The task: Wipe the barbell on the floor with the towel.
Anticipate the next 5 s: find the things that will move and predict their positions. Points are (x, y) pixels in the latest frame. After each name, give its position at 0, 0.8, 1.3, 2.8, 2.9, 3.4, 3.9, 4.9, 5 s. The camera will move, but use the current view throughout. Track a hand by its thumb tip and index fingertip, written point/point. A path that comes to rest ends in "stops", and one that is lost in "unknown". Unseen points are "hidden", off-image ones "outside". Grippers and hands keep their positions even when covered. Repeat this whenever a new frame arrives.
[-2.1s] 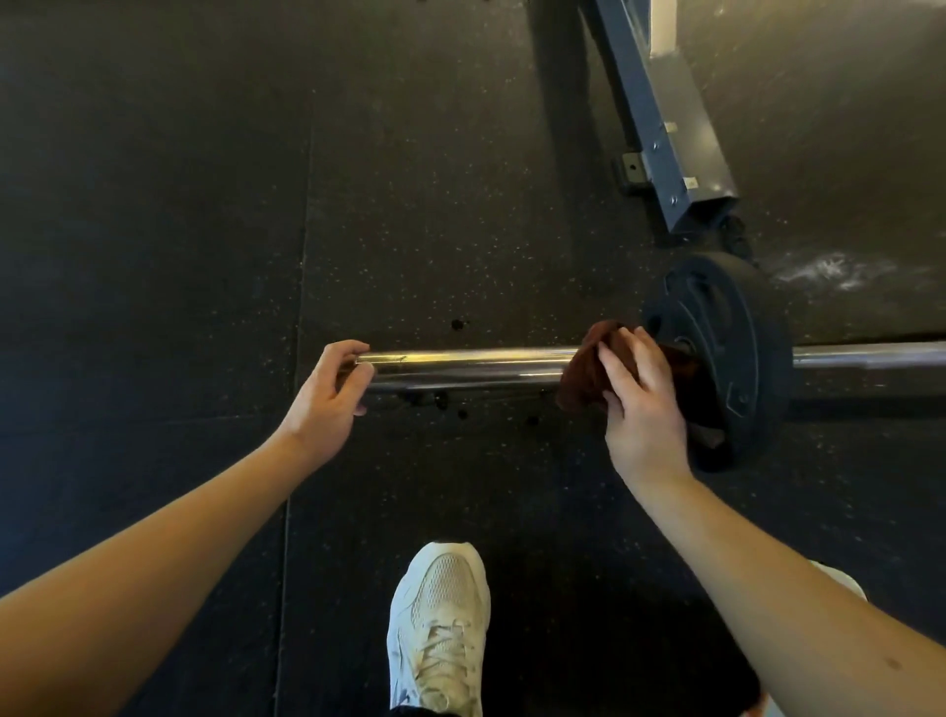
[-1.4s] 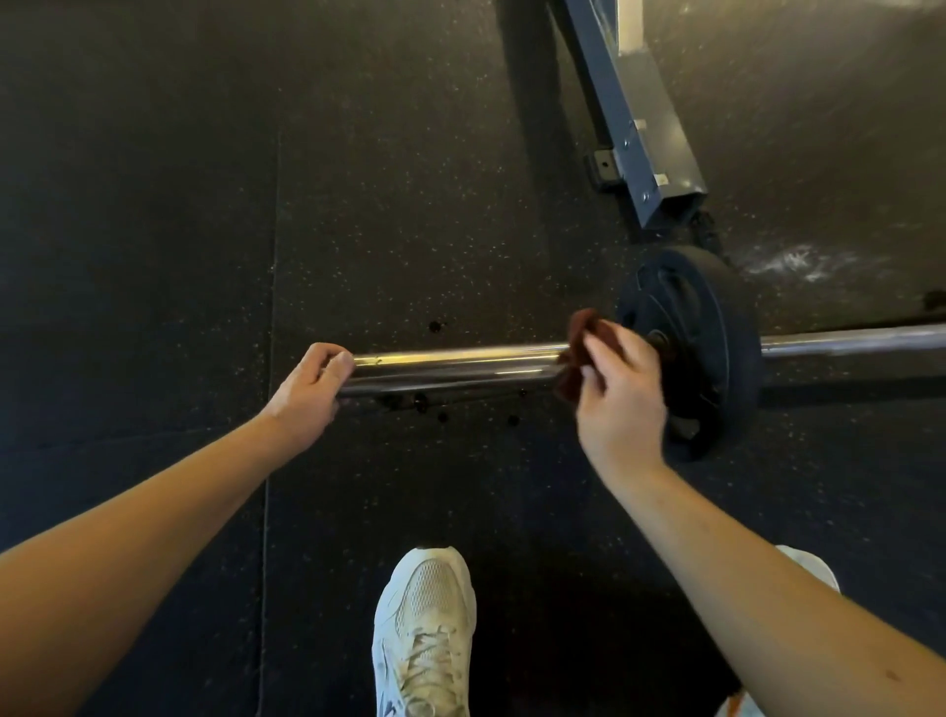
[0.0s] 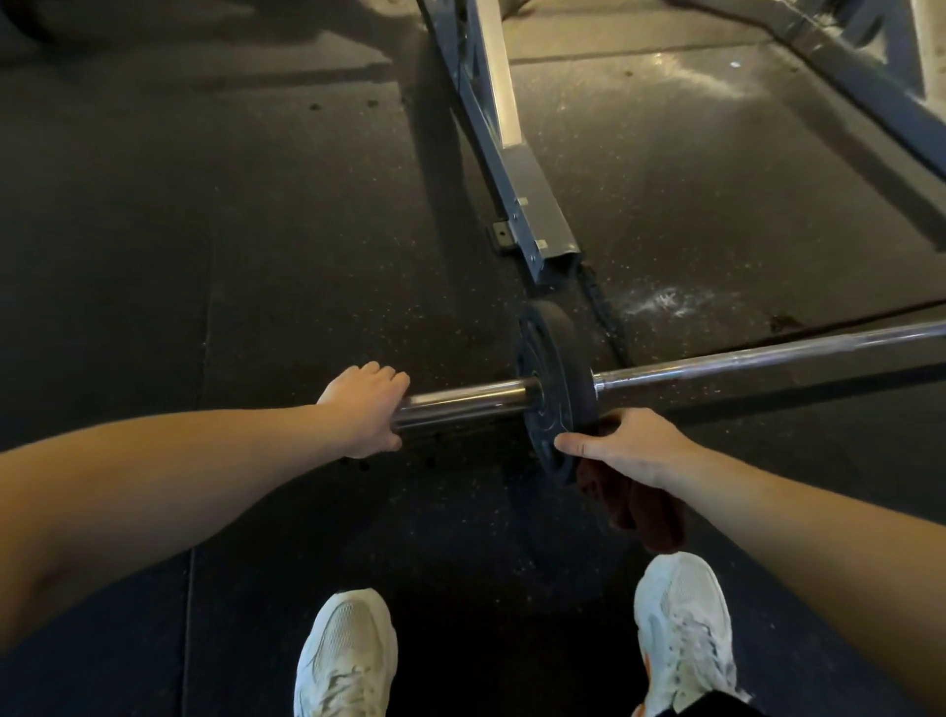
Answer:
brown towel: (633, 500) (580, 506) (499, 539) (496, 386) (490, 397) (503, 420) (517, 462) (500, 420) (544, 435)
black weight plate: (556, 390) (518, 400) (446, 419) (448, 410) stops
chrome barbell with black plates: (636, 378) (620, 381) (595, 399) (597, 379) (600, 380) (604, 394) (605, 444) (599, 389) (597, 384)
left hand: (401, 440)/(406, 394) (400, 444)/(406, 411) (401, 458)/(406, 417) (403, 430)/(392, 403) (404, 432)/(394, 403) (407, 442)/(398, 429) (415, 520)/(403, 481) (406, 432)/(398, 407) (403, 427)/(394, 402)
right hand: (548, 438)/(588, 448) (520, 442)/(537, 463) (433, 460)/(453, 461) (489, 427)/(473, 370) (498, 428)/(476, 375) (491, 428)/(470, 397) (498, 433)/(494, 436) (515, 457)/(508, 422) (538, 457)/(539, 427)

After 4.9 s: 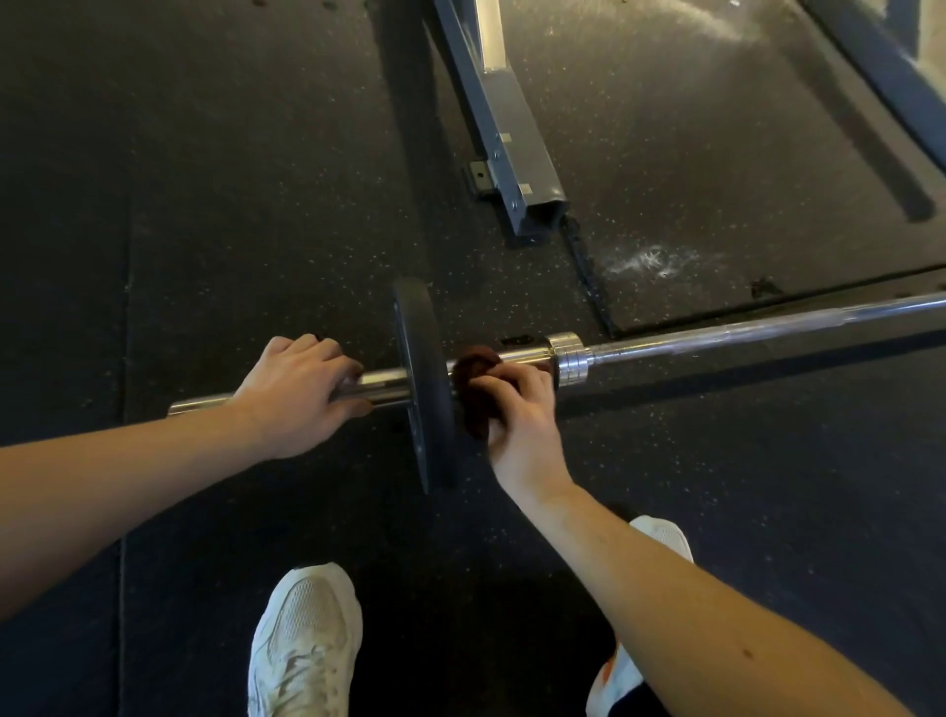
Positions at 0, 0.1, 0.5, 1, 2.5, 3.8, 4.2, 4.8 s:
brown towel: (479, 384) (526, 402) (479, 405) (479, 407) (540, 490) (434, 355) (238, 370) (228, 378)
black weight plate: (426, 384) (426, 384) (426, 384) (426, 384) (522, 382) (538, 350) stops
chrome barbell with black plates: (596, 355) (594, 350) (595, 344) (591, 343) (647, 367) (551, 351) (474, 360) (474, 360)
left hand: (373, 397)/(363, 368) (370, 391)/(358, 362) (365, 379)/(355, 365) (359, 384)/(355, 356) (357, 438)/(372, 395) (222, 398)/(223, 373) (169, 396)/(180, 394) (163, 393)/(165, 389)
right hand: (494, 425)/(488, 387) (519, 425)/(521, 393) (467, 420)/(477, 388) (480, 418)/(479, 396) (518, 383)/(544, 390) (414, 357)/(429, 334) (221, 396)/(206, 361) (241, 418)/(201, 368)

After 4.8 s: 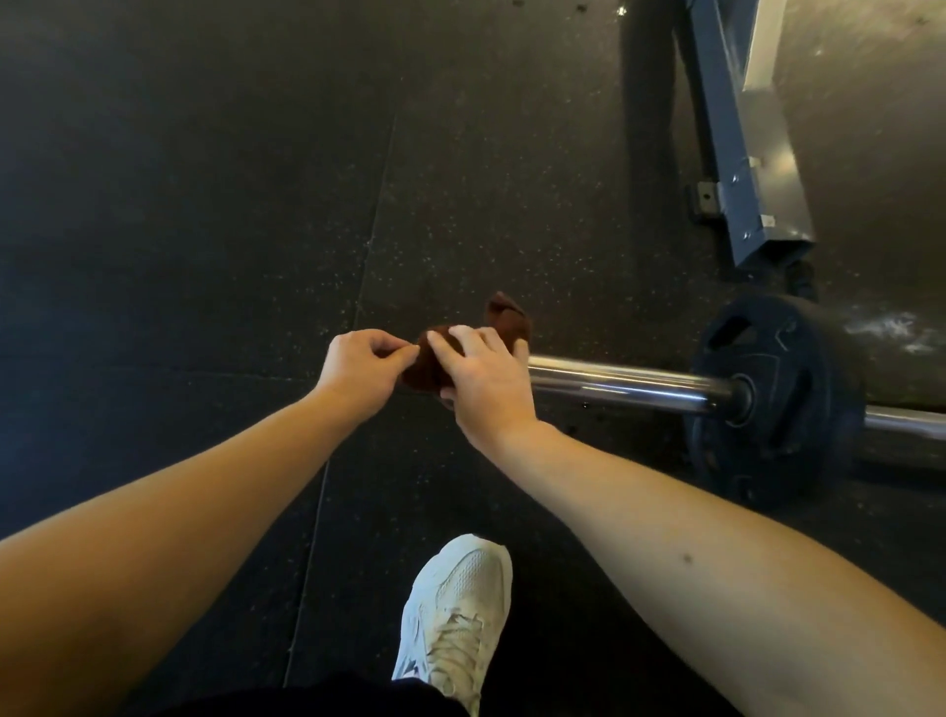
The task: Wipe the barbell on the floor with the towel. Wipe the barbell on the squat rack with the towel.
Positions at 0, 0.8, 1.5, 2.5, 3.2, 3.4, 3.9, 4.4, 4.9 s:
brown towel: (464, 346) (451, 347) (532, 359) (939, 256) outside hidden hidden hidden hidden
left hand: (416, 346)/(415, 342) (417, 349)/(416, 348) (417, 349)/(414, 347) outside/(903, 208) outside unknown
right hand: (463, 384)/(446, 332) (445, 328)/(460, 356) (530, 402)/(515, 344) (925, 317)/outside outside unknown

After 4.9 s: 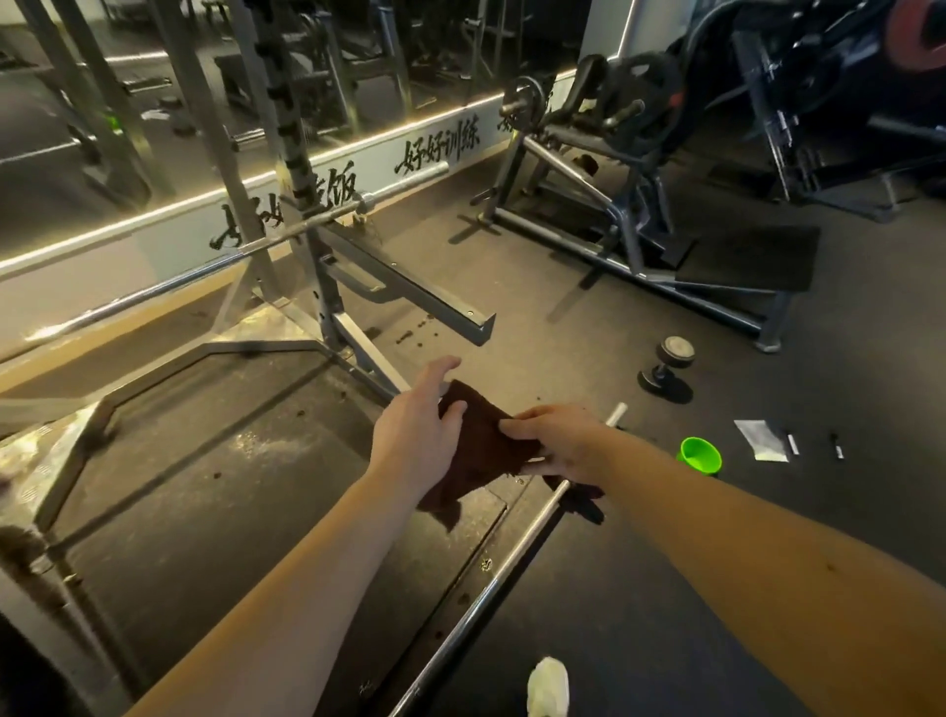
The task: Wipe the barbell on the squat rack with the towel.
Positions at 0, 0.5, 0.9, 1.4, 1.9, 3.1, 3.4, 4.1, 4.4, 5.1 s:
brown towel: (476, 448) (479, 314) (422, 248) (346, 181) (361, 156) (389, 187) (378, 180) (379, 191) (389, 184) (390, 184)
left hand: (461, 396)/(456, 352) (448, 276)/(444, 261) (381, 210)/(391, 208) (341, 165)/(331, 168) (355, 136)/(353, 138) (370, 183)/(359, 178) (368, 192)/(360, 187) stops
right hand: (499, 431)/(504, 430) (488, 291)/(484, 303) (429, 211)/(423, 220) (356, 175)/(359, 171) (378, 147)/(377, 151) (392, 174)/(396, 175) (377, 176)/(378, 173) (382, 184)/(379, 182) (377, 184)/(376, 183) (395, 182)/(390, 178)

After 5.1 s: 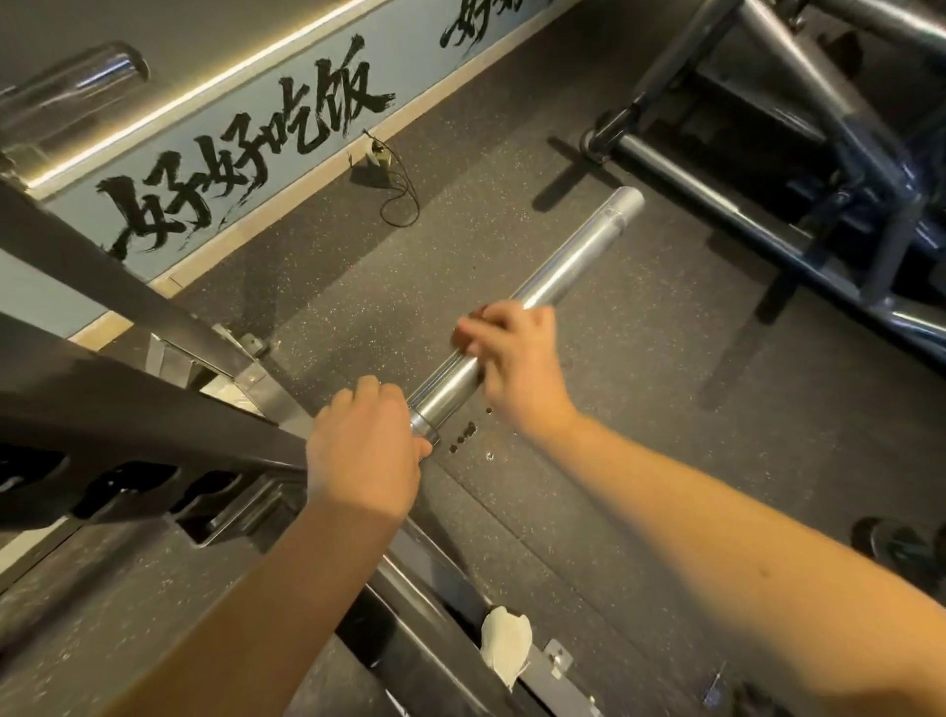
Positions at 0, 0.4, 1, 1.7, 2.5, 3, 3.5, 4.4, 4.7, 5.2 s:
brown towel: (480, 334) (440, 384) (477, 335) (578, 234) (482, 335) (481, 330) (543, 267) (517, 296) (621, 191) (484, 332)
left hand: (431, 426)/(394, 400) (429, 431)/(393, 404) (415, 420)/(389, 408) (429, 416)/(389, 408) (425, 408)/(382, 411) (430, 412)/(381, 418) (437, 411)/(377, 396) (431, 454)/(374, 444) (445, 441)/(384, 434) (450, 420)/(390, 401)
right hand: (497, 328)/(482, 307) (452, 382)/(432, 363) (493, 330)/(481, 309) (562, 238)/(556, 224) (469, 376)/(436, 358) (468, 372)/(446, 347) (519, 296)/(504, 273) (496, 319)/(474, 308) (599, 195)/(583, 193) (459, 366)/(439, 349)

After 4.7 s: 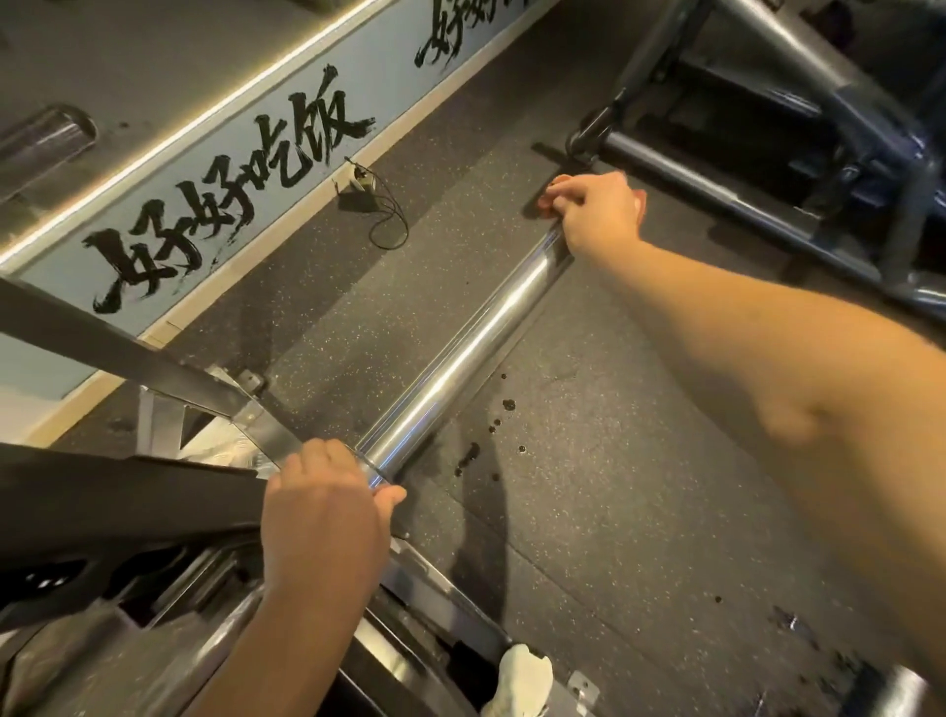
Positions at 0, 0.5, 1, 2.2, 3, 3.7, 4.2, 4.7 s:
brown towel: (584, 197) (439, 368) (468, 324) (483, 304) (423, 378) (447, 358) (458, 351) (530, 252)
left hand: (406, 490)/(340, 487) (407, 469)/(344, 451) (388, 471)/(333, 484) (377, 474)/(363, 469) (379, 467)/(330, 456) (392, 468)/(327, 443) (395, 464)/(331, 447) (387, 465)/(334, 469)
right hand: (562, 203)/(544, 203) (415, 407)/(391, 391) (435, 351)/(417, 333) (468, 334)/(449, 307) (407, 419)/(381, 389) (447, 367)/(427, 339) (435, 391)/(418, 354) (483, 300)/(473, 269)

